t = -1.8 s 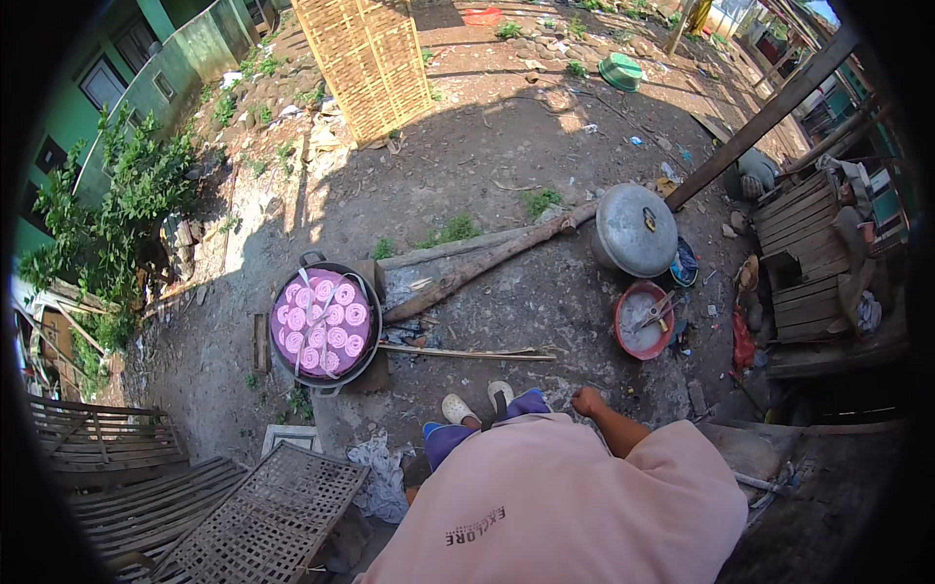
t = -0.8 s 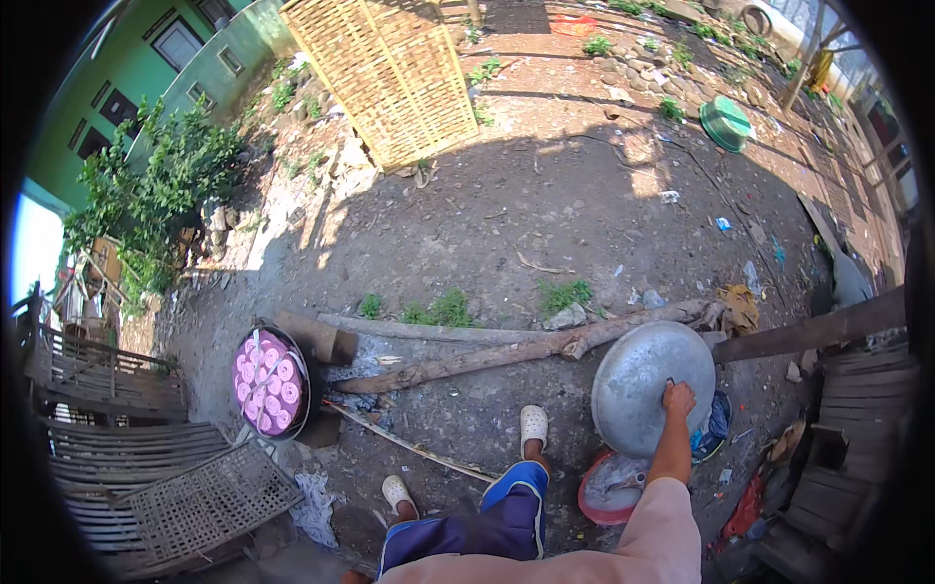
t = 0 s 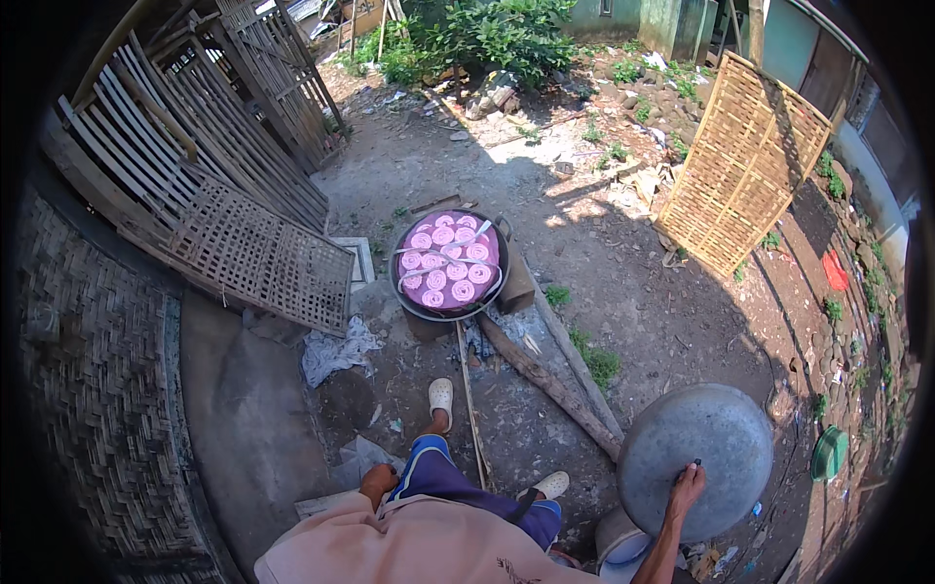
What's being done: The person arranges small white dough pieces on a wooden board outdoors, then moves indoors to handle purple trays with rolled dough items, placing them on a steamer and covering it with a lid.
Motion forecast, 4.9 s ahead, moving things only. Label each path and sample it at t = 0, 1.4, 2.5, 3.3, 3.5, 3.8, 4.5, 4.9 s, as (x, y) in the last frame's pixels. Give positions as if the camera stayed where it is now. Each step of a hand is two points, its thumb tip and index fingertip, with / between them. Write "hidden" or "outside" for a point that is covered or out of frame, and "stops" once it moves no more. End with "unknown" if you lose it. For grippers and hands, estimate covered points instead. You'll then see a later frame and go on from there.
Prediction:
round metal pot lid: (695, 463) (453, 271) (443, 269) stops
long thick wooden log: (558, 390) (558, 390) (558, 390) (558, 390) (558, 390) (558, 390) (568, 415) (561, 385)
left hand: (395, 479)/(394, 475) (369, 449)/(370, 455) (362, 430)/(363, 437) (381, 441)/(373, 441) (409, 444)/(404, 439) (410, 450)/(407, 442) (423, 495)/(412, 480) (426, 488)/(416, 474)
right hand: (694, 462)/(685, 469) (462, 248)/(460, 255) (450, 257)/(457, 268) (535, 512)/(537, 516) (530, 537)/(534, 540) (534, 538)/(548, 536) (603, 465)/(620, 444) (593, 428)/(606, 411)

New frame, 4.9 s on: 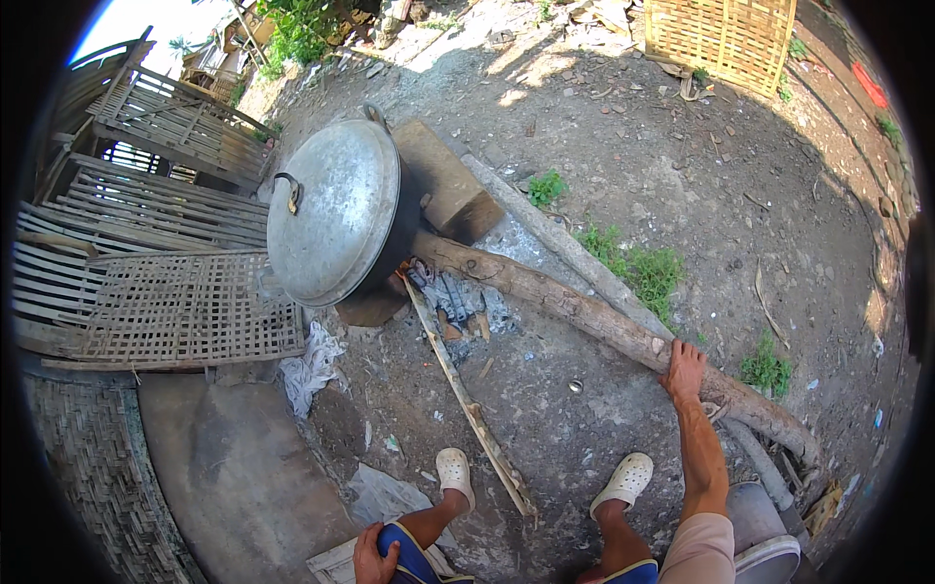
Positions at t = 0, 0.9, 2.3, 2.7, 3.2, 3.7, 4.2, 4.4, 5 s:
long thick wooden log: (602, 321) (628, 347) (613, 348) (640, 332) (640, 332) (640, 332) (640, 332) (640, 332) hidden
thin pale bamboo stick: (460, 393) (460, 393) (460, 393) (461, 397) (439, 357) (453, 405) (440, 512) hidden hidden
left hand: (396, 548)/(382, 527) (407, 516)/(395, 497) (421, 520)/(410, 501) (411, 528)/(403, 510) (390, 532)/(388, 516) (399, 502)/(397, 487) (391, 545)/(385, 524) (453, 546)/(446, 522) outside
right hand: (665, 381)/(679, 349) (694, 423)/(718, 362) (706, 429)/(726, 392) (502, 474)/(512, 451) (475, 429)/(483, 410) (504, 516)/(520, 501) outside outside outside

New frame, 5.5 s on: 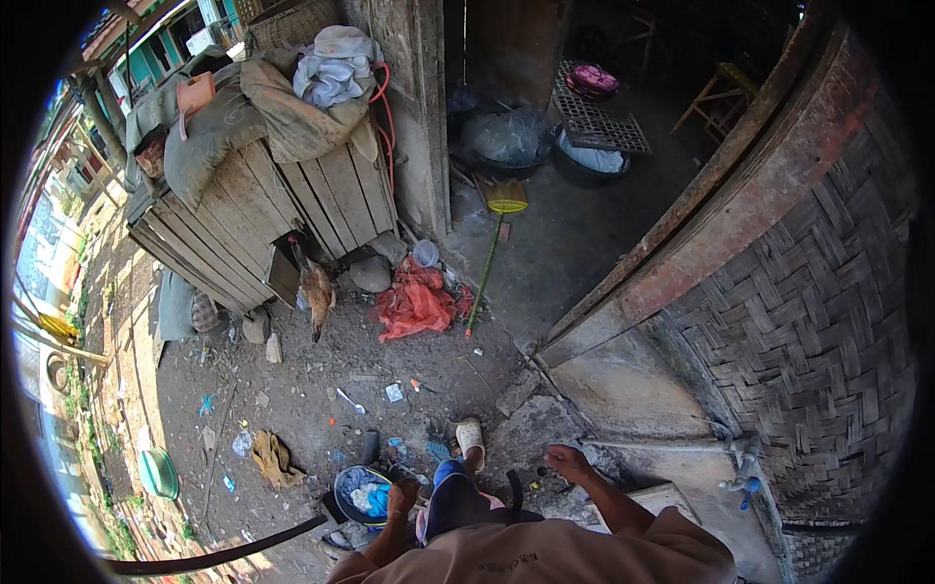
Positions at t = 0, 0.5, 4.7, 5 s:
left hand: (420, 485)/(417, 484) (425, 357)/(422, 359) (624, 71)/(620, 79) (604, 68)/(606, 76)
right hand: (547, 457)/(552, 449) (551, 372)/(560, 374) (639, 85)/(641, 87) (597, 53)/(596, 55)

